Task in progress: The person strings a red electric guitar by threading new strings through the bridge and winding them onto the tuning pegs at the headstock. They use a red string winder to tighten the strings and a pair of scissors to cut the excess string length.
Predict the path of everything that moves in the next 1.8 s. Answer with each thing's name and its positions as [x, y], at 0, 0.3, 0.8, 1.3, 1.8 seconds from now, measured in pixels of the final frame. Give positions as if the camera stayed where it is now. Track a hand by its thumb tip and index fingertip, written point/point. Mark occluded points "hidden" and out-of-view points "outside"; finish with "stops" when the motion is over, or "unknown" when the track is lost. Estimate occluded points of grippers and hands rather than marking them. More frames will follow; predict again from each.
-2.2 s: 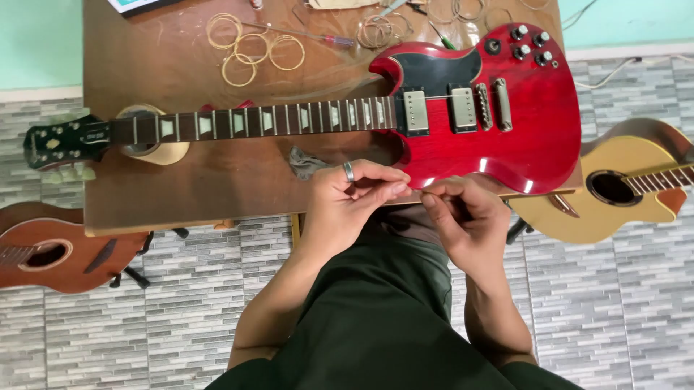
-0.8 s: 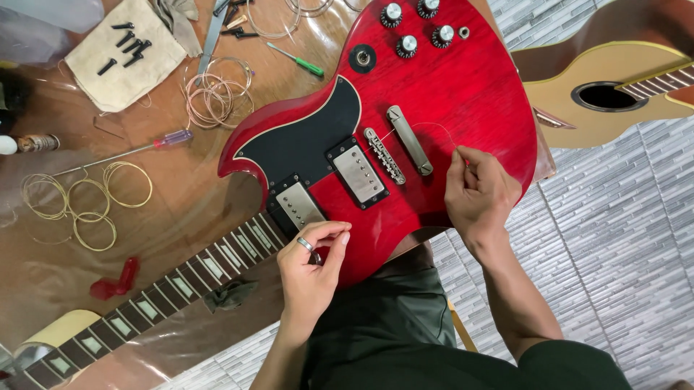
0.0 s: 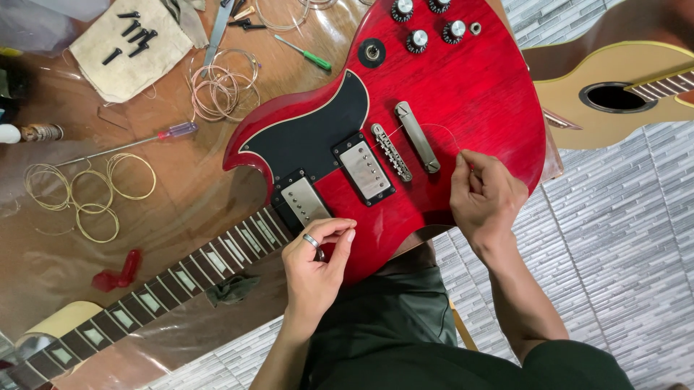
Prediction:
thin steel guitar string: [450, 134] [443, 138] [426, 129] [409, 126] [401, 128]
left hand: [351, 231]/[354, 223] [353, 234]/[356, 225] [401, 159]/[392, 140] [389, 151]/[388, 151] [380, 160]/[380, 144]
right hand: [463, 156]/[465, 156] [456, 158]/[456, 159] [442, 132]/[436, 123] [432, 122]/[424, 113] [422, 122]/[414, 112]

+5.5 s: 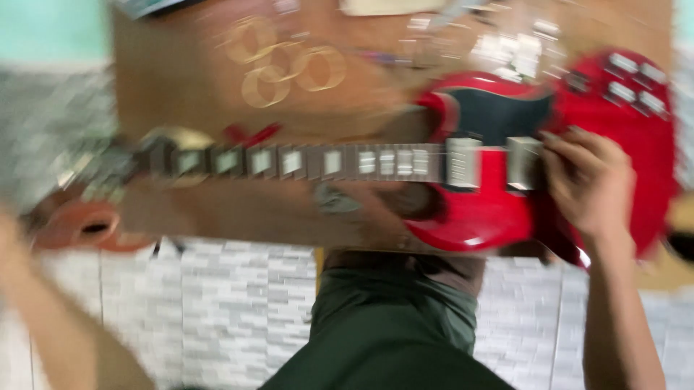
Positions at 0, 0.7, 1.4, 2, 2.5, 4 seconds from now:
thin steel guitar string: [325, 149] [51, 181] [78, 164] [94, 150] [97, 149] [98, 158]
left hand: outside [31, 169]/[18, 174] [59, 162]/[56, 167] [89, 158]/[87, 150] [94, 154]/[91, 148] [72, 158]/[70, 162]
right hand: [549, 150]/[544, 141] [41, 175]/[44, 173] [85, 164]/[78, 163] [100, 145]/[106, 148] [99, 143]/[107, 149] [119, 157]/[128, 162]

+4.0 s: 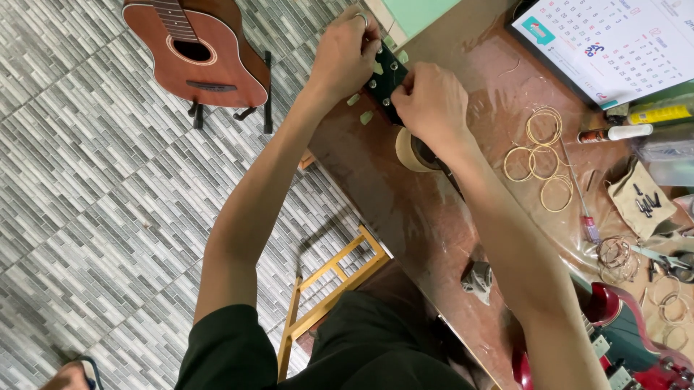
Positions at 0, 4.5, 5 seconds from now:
thin steel guitar string: [393, 71] [489, 266] [483, 249]
right hand: [410, 92]/[408, 101] outside outside/[634, 389]

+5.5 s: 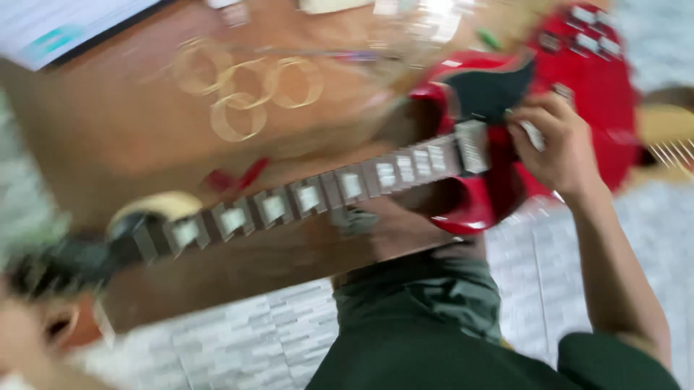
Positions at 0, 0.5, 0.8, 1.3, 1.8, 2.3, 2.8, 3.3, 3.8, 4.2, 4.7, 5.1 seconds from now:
red string winder: [236, 179] [236, 179] [236, 179] [236, 179] [236, 179] [236, 179] [236, 179] [236, 179] [236, 179] [224, 171] [42, 207] [52, 197]
thin steel guitar string: [304, 182] [193, 222] [149, 232] [67, 241] [62, 240] [60, 245] [7, 271] [18, 249] [243, 192] [171, 217] [111, 239] [103, 243]
left hand: [55, 303]/outside outside outside/[1, 277] [6, 272]/[0, 278] [6, 272]/[1, 278] [4, 272]/outside outside [30, 248]/[17, 241] [22, 250]/[19, 248] [20, 255]/[20, 255] [18, 257]/[14, 257] [17, 261]/[14, 259]
right hand: [515, 124]/[510, 119] [327, 186]/[320, 182] [247, 206]/[243, 201] [77, 230]/[57, 233] [68, 224]/[78, 227] [50, 231]/[88, 222] [14, 262]/[20, 262] outside [290, 55]/[298, 68] [239, 185]/[214, 168] [25, 203]/[37, 208] [23, 197]/[27, 201]

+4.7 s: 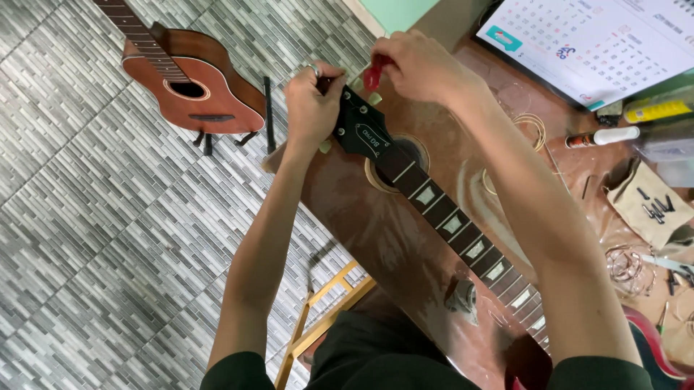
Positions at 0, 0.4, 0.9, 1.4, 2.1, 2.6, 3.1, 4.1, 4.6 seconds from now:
red string winder: [375, 71] [372, 68] [360, 75] [378, 82] [371, 86] [361, 66] [365, 67] [361, 66] [371, 84]
left hand: [343, 77]/[345, 76] [341, 79]/[346, 77] [344, 76]/[346, 76] [344, 78]/[346, 76] [344, 78]/[347, 76] [348, 80]/[351, 75] [349, 76]/[350, 76] [347, 92]/[347, 93] [346, 97]/[340, 102]
right hand: [386, 65]/[378, 71] [376, 55]/[365, 55] [363, 64]/[353, 66] [388, 90]/[380, 82] [383, 73]/[383, 78] [362, 44]/[365, 48] [369, 43]/[375, 48] [356, 38]/[366, 41] [378, 74]/[378, 76]

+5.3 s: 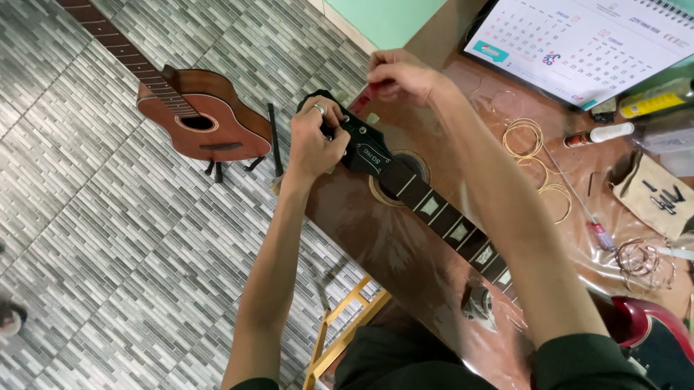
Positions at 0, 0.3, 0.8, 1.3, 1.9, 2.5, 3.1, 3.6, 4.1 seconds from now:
red string winder: [365, 96] [355, 88] [394, 79] outside hidden hidden [533, 380] [526, 359] [528, 364]
thin steel guitar string: [385, 151] [383, 148] [413, 183] [442, 218] stops
left hand: [338, 131]/[331, 133] [331, 123]/[338, 114] [348, 119]/[345, 114] [437, 205]/[432, 189] [556, 361]/[561, 316] [434, 228]/[429, 205] [360, 124]/[346, 96] [359, 120]/[345, 110] [356, 112]/[345, 112]
right hand: [367, 81]/[375, 79] [348, 64]/[353, 64] [403, 58]/[406, 57] [581, 367]/[575, 366] outside outside/[620, 388] [510, 366]/[513, 341] [506, 346]/[505, 324] [505, 350]/[505, 327]

